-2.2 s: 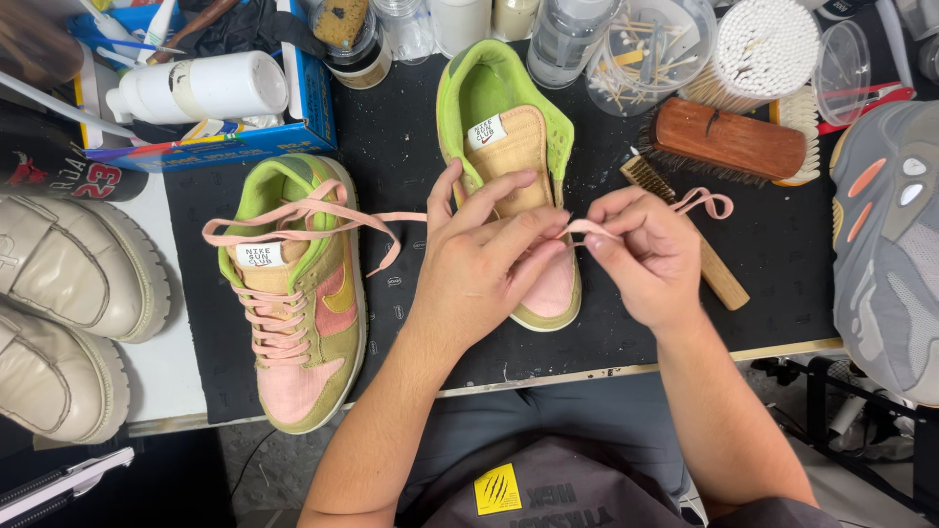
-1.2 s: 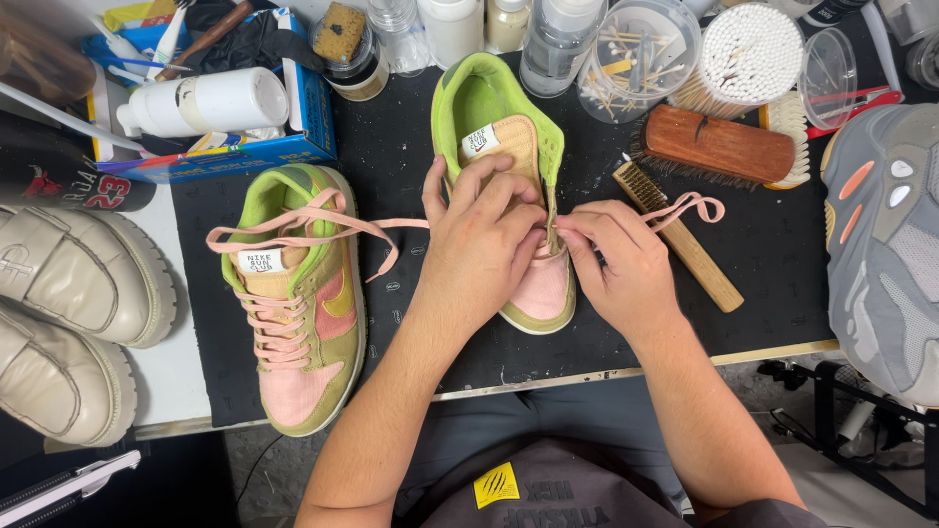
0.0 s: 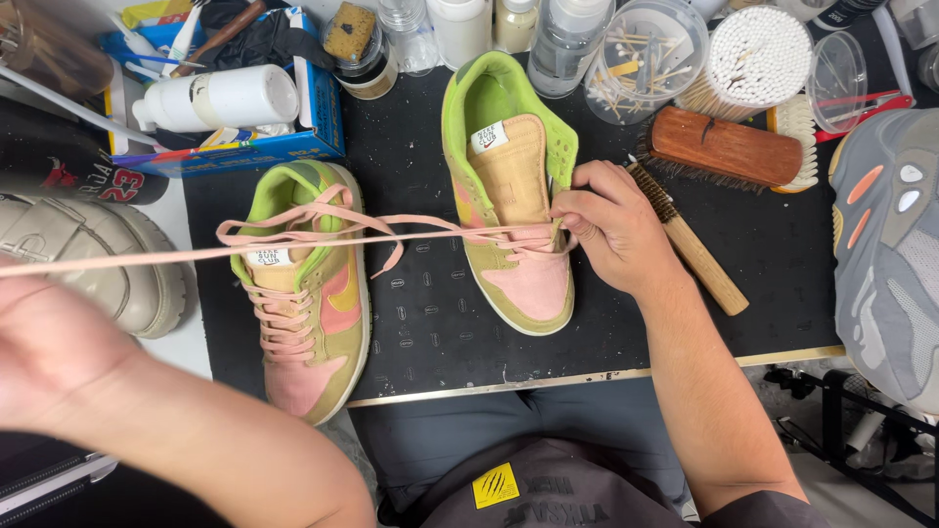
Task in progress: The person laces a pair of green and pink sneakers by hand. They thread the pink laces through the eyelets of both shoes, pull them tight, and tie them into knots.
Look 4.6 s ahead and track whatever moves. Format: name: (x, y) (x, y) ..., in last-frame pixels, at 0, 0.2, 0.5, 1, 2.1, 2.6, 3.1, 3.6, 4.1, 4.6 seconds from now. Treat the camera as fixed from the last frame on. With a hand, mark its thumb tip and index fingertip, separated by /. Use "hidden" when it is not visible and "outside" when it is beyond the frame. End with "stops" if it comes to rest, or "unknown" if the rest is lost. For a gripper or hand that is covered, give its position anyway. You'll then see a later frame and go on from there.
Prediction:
pink shoelace: (477, 233) (474, 237) (478, 238) (521, 238) (515, 237) (519, 234) stops
left hand: outside outside (92, 234)/(89, 233) (509, 247)/(503, 231) (493, 169)/(489, 113) (527, 117)/(496, 122) (527, 96)/(509, 120) (532, 75)/(511, 103) (516, 214)/(510, 170) (488, 200)/(476, 184)
right hand: (558, 216)/(558, 208) (559, 214)/(560, 208) (568, 221)/(555, 211) (555, 233)/(542, 219) (530, 274)/(568, 179) (533, 261)/(551, 177) (535, 259)/(535, 179) (537, 259)/(535, 164) (540, 259)/(528, 184) (536, 258)/(535, 207)

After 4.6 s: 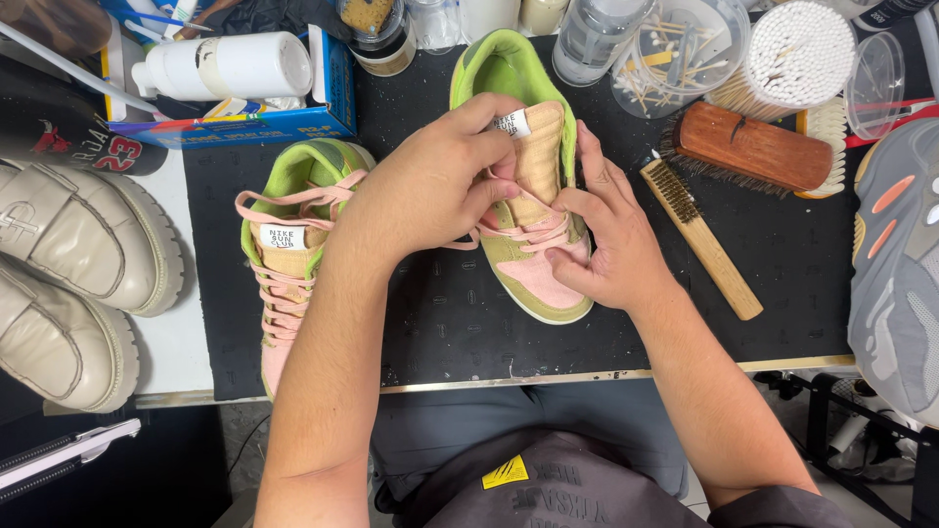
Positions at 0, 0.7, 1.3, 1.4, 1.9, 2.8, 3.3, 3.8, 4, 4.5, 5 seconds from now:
pink shoelace: (534, 223) (506, 214) (507, 225) (508, 223) (537, 229) (544, 225) (546, 226) (556, 224) (551, 226) (540, 239) (530, 238)
left hand: (510, 192)/(499, 175) (473, 185)/(460, 195) (435, 204)/(411, 203) (430, 212)/(414, 189) (384, 213)/(375, 190) (507, 231)/(476, 191) (475, 255)/(460, 226) (444, 287)/(438, 270) (435, 284)/(425, 280) (417, 283)/(397, 271) (501, 241)/(491, 231)
right hand: (550, 254)/(555, 202) (520, 248)/(523, 223) (537, 252)/(543, 252) (548, 262)/(541, 255) (775, 187)/(805, 154) (581, 240)/(582, 220) (576, 245)/(577, 223) (580, 215)/(599, 202) (553, 228)/(561, 199) (566, 260)/(552, 248) (536, 230)/(533, 211)

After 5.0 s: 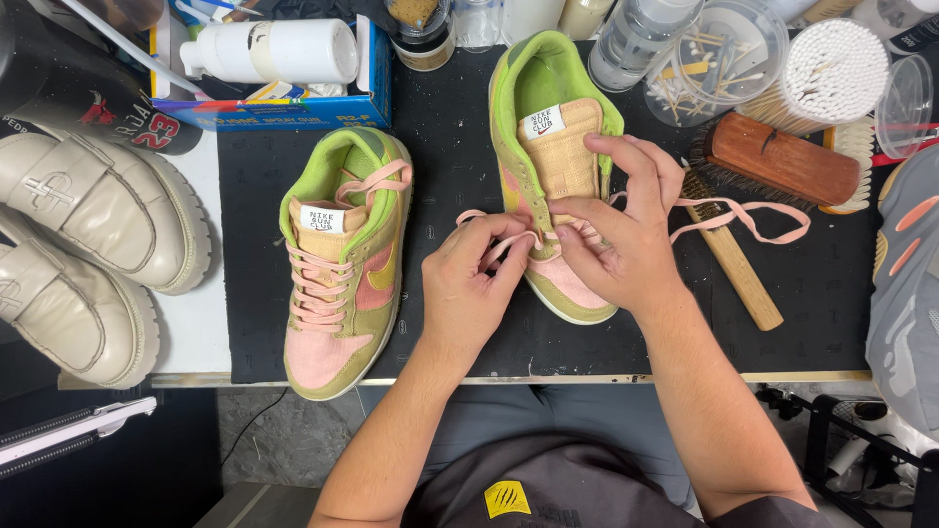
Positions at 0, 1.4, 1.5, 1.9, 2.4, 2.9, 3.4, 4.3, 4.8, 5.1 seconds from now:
pink shoelace: (552, 238) (560, 230) (559, 229) (559, 234) (556, 233) (551, 235) (552, 234) (582, 232) (584, 226) (581, 217)
left hand: (527, 238)/(517, 228) (520, 226)/(521, 213) (523, 234)/(527, 218) (538, 244)/(533, 224) (531, 233)/(529, 223) (549, 217)/(555, 186) (546, 213)/(547, 198) (529, 215)/(540, 202) (541, 229)/(542, 217) (537, 221)/(533, 210)
right hand: (559, 230)/(558, 210) (550, 236)/(558, 214) (551, 237)/(558, 214) (554, 238)/(557, 216) (568, 235)/(555, 215) (566, 221)/(554, 208) (558, 219)/(562, 213) (876, 282)/(877, 277) (612, 234)/(622, 206) (621, 215)/(627, 210)

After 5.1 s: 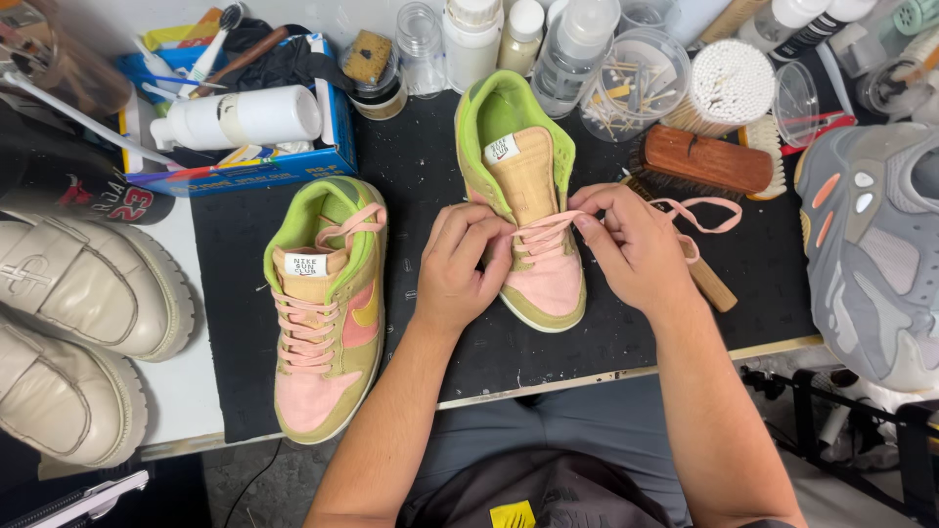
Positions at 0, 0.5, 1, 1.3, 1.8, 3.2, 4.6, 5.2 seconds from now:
pink shoelace: (547, 229) (550, 229) (554, 230) (549, 227) (532, 238) (560, 228) (540, 231) (510, 236)
left hand: (509, 236)/(504, 226) (515, 235)/(509, 228) (512, 241)/(505, 226) (534, 255)/(521, 215) (393, 280)/(418, 295) (542, 230)/(546, 212) (531, 203)/(527, 191) (133, 277)/(138, 277)
right hand: (582, 222)/(586, 217) (590, 201)/(597, 197) (602, 195)/(607, 190) (582, 224)/(592, 222) (617, 273)/(611, 260) (585, 220)/(590, 206) (563, 220)/(539, 185) (574, 219)/(557, 192)

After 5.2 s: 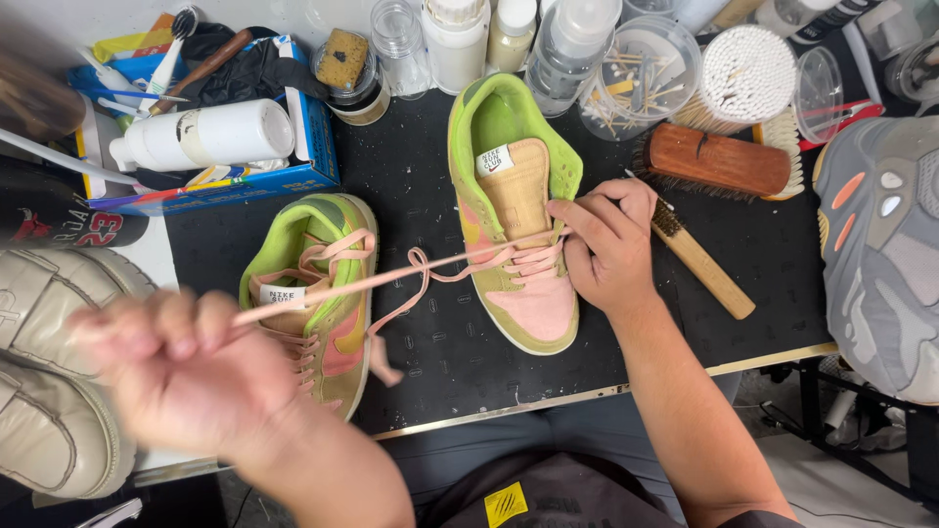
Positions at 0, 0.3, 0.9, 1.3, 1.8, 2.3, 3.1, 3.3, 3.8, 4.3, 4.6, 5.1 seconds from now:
pink shoelace: (506, 252) (504, 253) (545, 249) (538, 254) (532, 245) (523, 245) (506, 251) (511, 254) (536, 244) (531, 248) (515, 261) (520, 274)
left hand: (94, 330)/(98, 331) outside/(14, 445) (535, 238)/(530, 223) (532, 217)/(520, 205) (497, 187)/(492, 183) (479, 182)/(473, 171) (482, 187)/(473, 177) (483, 187)/(475, 177) (453, 184)/(454, 179) (470, 213)/(464, 223) (454, 266)/(454, 256) (461, 246)/(448, 248)
right hand: (575, 228)/(555, 202) (571, 228)/(561, 203) (573, 237)/(576, 228) (572, 235)/(575, 227) (562, 243)/(561, 229) (559, 245)/(562, 232) (516, 264)/(520, 263) (528, 264)/(536, 242) (731, 186)/(748, 154) (587, 238)/(591, 208) (530, 261)/(520, 232) (530, 252)/(524, 236)

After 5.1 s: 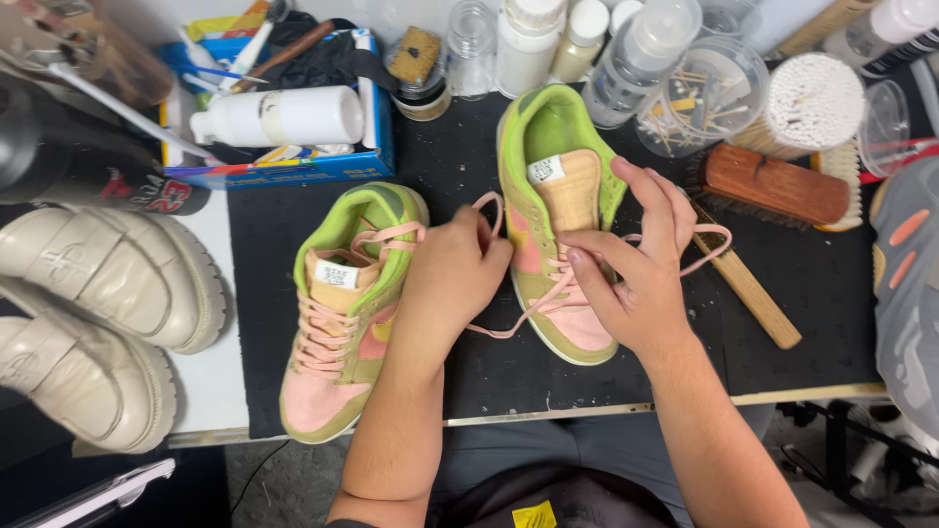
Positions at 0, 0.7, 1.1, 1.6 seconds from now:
left hand: (503, 245)/(489, 247) (546, 260)/(529, 227) (541, 241)/(517, 212) (543, 237)/(539, 210)

